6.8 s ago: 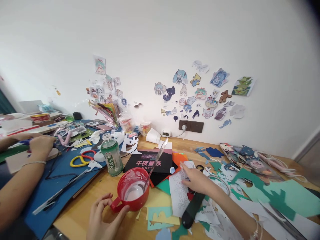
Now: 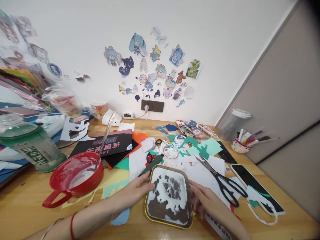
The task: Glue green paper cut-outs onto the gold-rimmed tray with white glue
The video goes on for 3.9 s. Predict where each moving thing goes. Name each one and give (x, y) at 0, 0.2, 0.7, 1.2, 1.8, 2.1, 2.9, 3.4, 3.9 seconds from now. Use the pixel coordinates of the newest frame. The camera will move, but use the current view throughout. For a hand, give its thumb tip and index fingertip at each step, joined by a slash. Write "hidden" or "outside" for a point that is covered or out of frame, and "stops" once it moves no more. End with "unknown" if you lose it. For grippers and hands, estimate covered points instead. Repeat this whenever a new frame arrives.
gold-rimmed tray: (169, 196) (169, 193) (168, 180) (168, 177) (167, 179) (162, 180) (158, 178) (159, 178) (168, 198)
left hand: (158, 184)/(162, 172) (157, 191)/(159, 171) (153, 182)/(153, 164) (151, 182)/(153, 163) (152, 185)/(156, 162) (151, 183)/(155, 159) (147, 173)/(152, 153) (149, 175)/(153, 153) (153, 190)/(155, 174)
right hand: (190, 185)/(184, 179) (189, 183)/(186, 176) (191, 178)/(188, 167) (194, 178)/(191, 163) (190, 180)/(190, 165) (185, 183)/(184, 168) (181, 185)/(179, 168) (181, 186)/(180, 168) (194, 188)/(186, 179)

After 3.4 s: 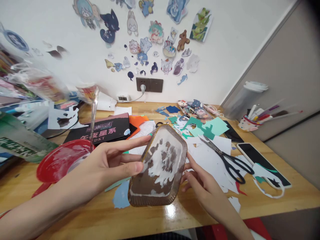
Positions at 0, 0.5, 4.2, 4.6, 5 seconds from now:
gold-rimmed tray: (160, 165) (173, 181) (158, 201) stops
green paper cut-out: hidden hidden (185, 108) (155, 142) (162, 156)
white paper template cut-out: hidden hidden hidden (168, 140) (167, 155)
left hand: (146, 164)/(152, 137) (154, 177)/(156, 159) (170, 156)/(172, 155) (163, 146)/(161, 151) (164, 162)/(159, 172)
right hand: (186, 170)/(184, 151) (201, 172)/(191, 161) (187, 109)/(189, 111) (173, 160)/(165, 159) (171, 169)/(169, 164)

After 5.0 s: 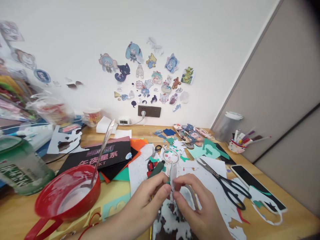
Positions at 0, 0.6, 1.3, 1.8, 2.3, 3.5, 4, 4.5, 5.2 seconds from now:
green paper cut-out: (169, 179) (172, 181) (168, 179) (169, 181) (167, 163) (172, 179) (174, 187) (168, 201) (164, 205)
white paper template cut-out: (173, 177) (177, 187) (181, 193) (187, 194) hidden hidden hidden hidden hidden
left hand: (171, 184)/(166, 196) (167, 179)/(165, 194) (164, 172)/(158, 183) (165, 169)/(162, 181) (156, 157)/(159, 161) (164, 170)/(160, 179) (164, 175)/(160, 187) (143, 193)/(143, 198) (137, 199)/(145, 201)
right hand: (178, 191)/(175, 186) (185, 194)/(176, 195) (194, 206)/(183, 208) (207, 209)/(197, 212) unknown

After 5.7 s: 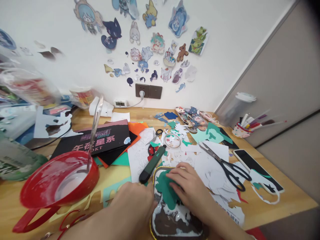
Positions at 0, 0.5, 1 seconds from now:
left hand: (150, 199)/(147, 198) (138, 223)/(142, 209) unknown
right hand: (173, 180)/(167, 176) (190, 171)/(182, 167) (100, 140)/(109, 126)

